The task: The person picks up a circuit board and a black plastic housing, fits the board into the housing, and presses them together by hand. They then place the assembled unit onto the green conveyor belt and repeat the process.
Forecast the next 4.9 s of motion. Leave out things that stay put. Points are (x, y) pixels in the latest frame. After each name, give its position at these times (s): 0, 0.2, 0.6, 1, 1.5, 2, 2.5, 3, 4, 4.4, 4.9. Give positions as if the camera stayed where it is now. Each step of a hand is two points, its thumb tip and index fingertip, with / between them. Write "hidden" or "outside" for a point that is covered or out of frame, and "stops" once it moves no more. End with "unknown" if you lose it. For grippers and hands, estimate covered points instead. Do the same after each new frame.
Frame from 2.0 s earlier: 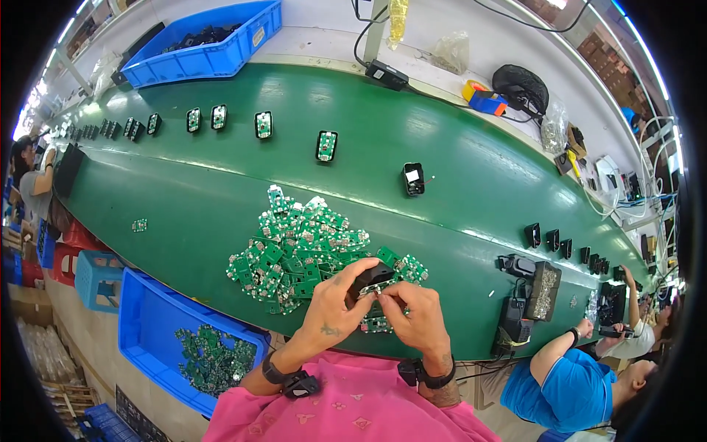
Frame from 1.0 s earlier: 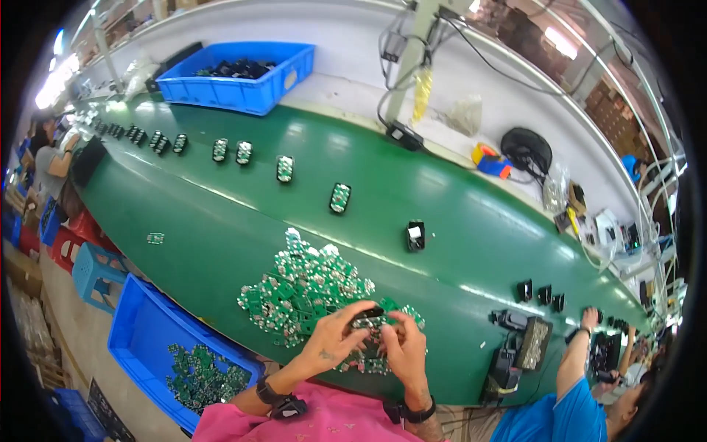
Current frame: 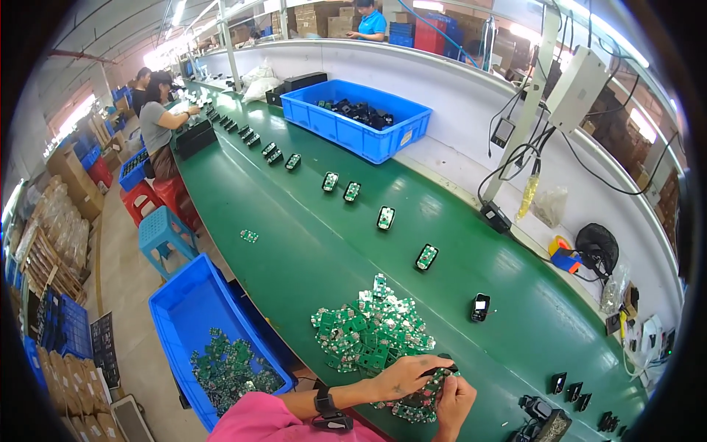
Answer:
black plastic housing: (441, 372) (448, 361) (446, 364) (447, 364) (449, 361) (452, 370) (498, 331) (494, 319) stops
green circuit board: (440, 377) (448, 368) (446, 366) (447, 365) (449, 363) (479, 345) (499, 331) (495, 318) stops
black plastic housing: (479, 307) (479, 307) (479, 307) (479, 307) (479, 307) (479, 307) (479, 307) (465, 314) (470, 390) (475, 386) (471, 377)
green circuit board: hidden hidden hidden hidden hidden hidden hidden hidden (477, 393) (455, 398) (451, 388)
left hand: (434, 378)/(452, 359) (428, 369)/(449, 353) (428, 373)/(440, 356) (435, 364)/(439, 353) (437, 362)/(446, 352) (437, 368)/(449, 356) (469, 319)/(474, 271) (460, 312)/(463, 294) (456, 411)/(466, 378) (455, 405)/(476, 362) (447, 396)/(463, 367)
right hand: (447, 378)/(441, 391) (439, 379)/(436, 387) (439, 376)/(439, 385) (443, 372)/(455, 357) (441, 370)/(454, 356) (442, 373)/(452, 362) (499, 329)/(505, 324) (464, 366)/(476, 360) (474, 394)/(472, 384) (460, 394)/(464, 380) (463, 395)/(475, 383)

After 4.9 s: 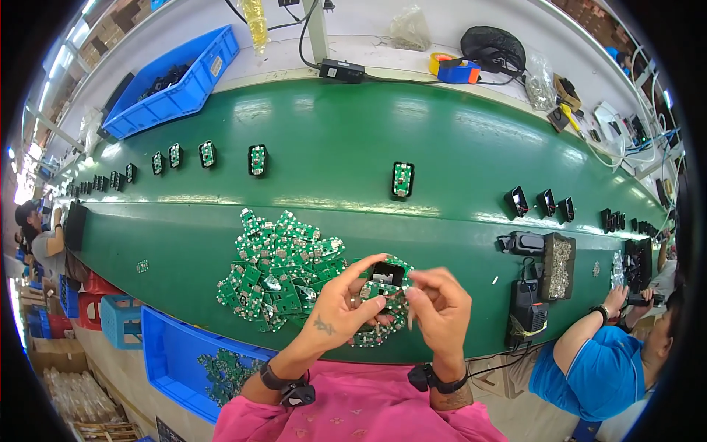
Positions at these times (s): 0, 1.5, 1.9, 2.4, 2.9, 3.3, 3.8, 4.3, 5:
black plastic housing: (384, 280) (361, 298) (355, 291) (364, 292) (371, 299) (370, 293) (382, 282) (371, 281) (374, 283)
green circuit board: (384, 293) (370, 312) (362, 300) (377, 306) (389, 304) (395, 303) (387, 294) (375, 286) (375, 285)
left hand: (385, 306)/(385, 259) (364, 318)/(370, 278) (358, 309)/(357, 273) (366, 311)/(364, 278) (374, 323)/(371, 275) (372, 311)/(377, 273) (367, 296)/(376, 264) (367, 285)/(368, 263) (367, 279)/(377, 263)
right hand: (406, 292)/(411, 272) (379, 317)/(380, 315) (369, 308)/(372, 310) (381, 310)/(380, 309) (396, 304)/(396, 299) (400, 297)/(401, 312) (382, 302)/(395, 312) (381, 291)/(394, 303) (380, 279)/(384, 253)

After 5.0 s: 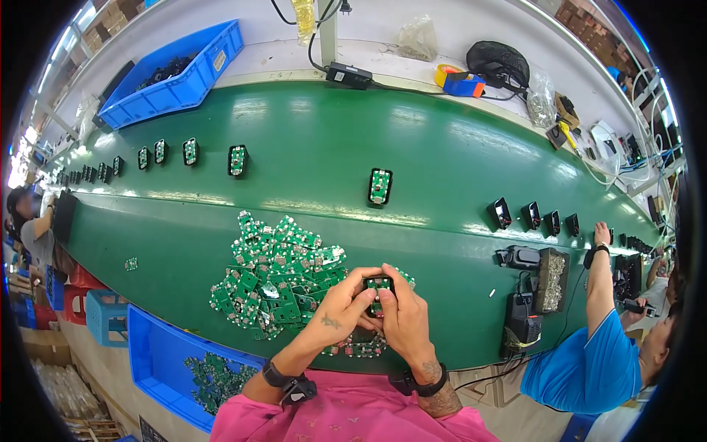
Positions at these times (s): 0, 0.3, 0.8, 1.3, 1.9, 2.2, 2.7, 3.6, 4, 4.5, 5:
black plastic housing: (378, 294) (381, 293) (381, 288) (360, 269) (295, 165) (289, 165) stops
green circuit board: (378, 296) hidden hidden hidden (295, 164) (289, 164) stops
black plastic housing: (499, 213) (499, 213) (499, 213) (499, 213) (499, 213) (472, 223) (329, 312) (350, 318) (363, 319) (364, 323) (374, 319)
green circuit board: hidden hidden hidden hidden hidden hidden (398, 286) (392, 320) (374, 327) stops
left hand: (371, 290)/(380, 274) (372, 295)/(378, 274) (370, 290)/(376, 269) (340, 263)/(366, 269) (289, 157)/(287, 150) (339, 237)/(331, 193) (331, 314)/(320, 278) (372, 329)/(381, 328) (377, 341)/(379, 303) (381, 341)/(374, 292) (375, 330)/(374, 291)
right hand: (384, 290)/(390, 265) (383, 292)/(385, 270) (383, 297)/(392, 269) (410, 297)/(403, 288) (486, 228)/(507, 212) (454, 239)/(467, 223) (396, 297)/(404, 278) (404, 314)/(401, 305) (385, 320)/(390, 304) (387, 320)/(397, 306) (386, 324)/(377, 317)

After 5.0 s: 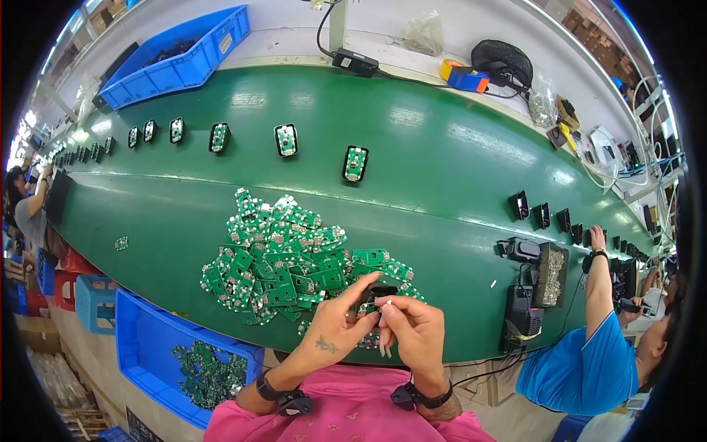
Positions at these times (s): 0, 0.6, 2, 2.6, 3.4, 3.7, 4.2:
black plastic housing: (378, 298) (380, 295) (365, 292) (382, 286) (371, 290) (372, 291) (380, 295)
green circuit board: (376, 309) (379, 309) (352, 307) (374, 311) (400, 303) (403, 307) (408, 310)
left hand: (373, 316)/(373, 274) (372, 314)/(378, 272) (357, 317)/(354, 277) (357, 302)/(378, 278) (367, 309)/(369, 268) (370, 316)/(368, 266) (376, 320)/(378, 272)
right hand: (386, 309)/(376, 302) (386, 319)/(387, 316) (366, 312)/(370, 306) (372, 323)/(377, 325) (403, 307)/(405, 327) (413, 307)/(400, 320) (420, 303)/(398, 321)

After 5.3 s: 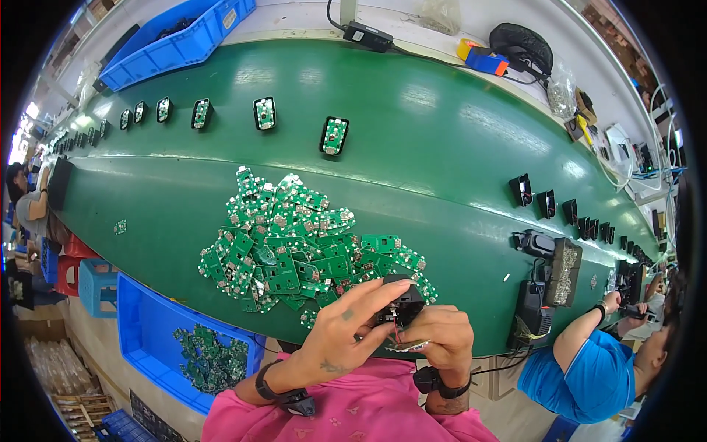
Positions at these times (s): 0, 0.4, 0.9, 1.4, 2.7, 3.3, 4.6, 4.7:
black plastic housing: (402, 301) (405, 300) (405, 299) (407, 300) (390, 289) (386, 285) (374, 297) (375, 297)
green circuit board: (410, 346) (408, 340) (404, 335) (402, 334) (435, 298) hidden hidden hidden
left hand: (390, 327)/(405, 283) (390, 327)/(407, 284) (390, 320)/(409, 288) (387, 314)/(406, 288) (390, 302)/(392, 257) (377, 305)/(378, 269) (377, 322)/(366, 272) (378, 322)/(366, 272)
right hand: (405, 349)/(403, 337) (404, 345)/(403, 333) (398, 341)/(401, 333) (395, 341)/(399, 332) (435, 308)/(435, 301) (407, 318)/(408, 304) (393, 314)/(395, 309) (392, 313)/(395, 308)

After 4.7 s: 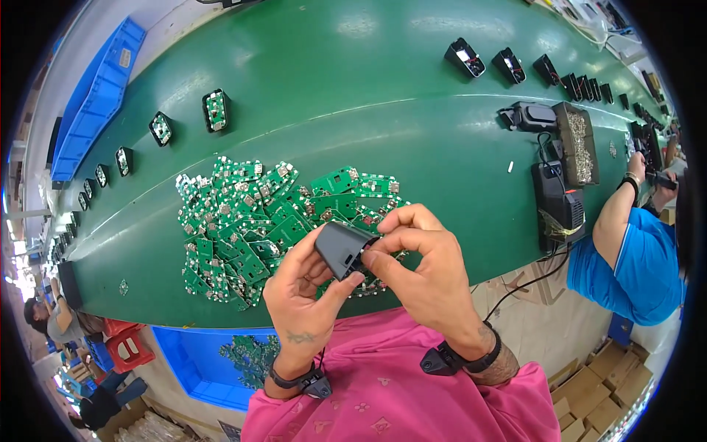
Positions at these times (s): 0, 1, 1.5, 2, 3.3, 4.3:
black plastic housing: (342, 250) (348, 253) (358, 250) (349, 243) (430, 204) (517, 151)
left hand: (358, 277)/(321, 225) (353, 274)/(319, 225) (356, 266)/(325, 218) (351, 264)/(317, 213) (402, 230)/(387, 181) (406, 249)/(406, 212)
right hand: (370, 261)/(373, 253) (361, 257)/(363, 258) (363, 250)/(363, 252) (363, 254)/(361, 251) (413, 219)/(405, 201) (523, 160)/(532, 144)

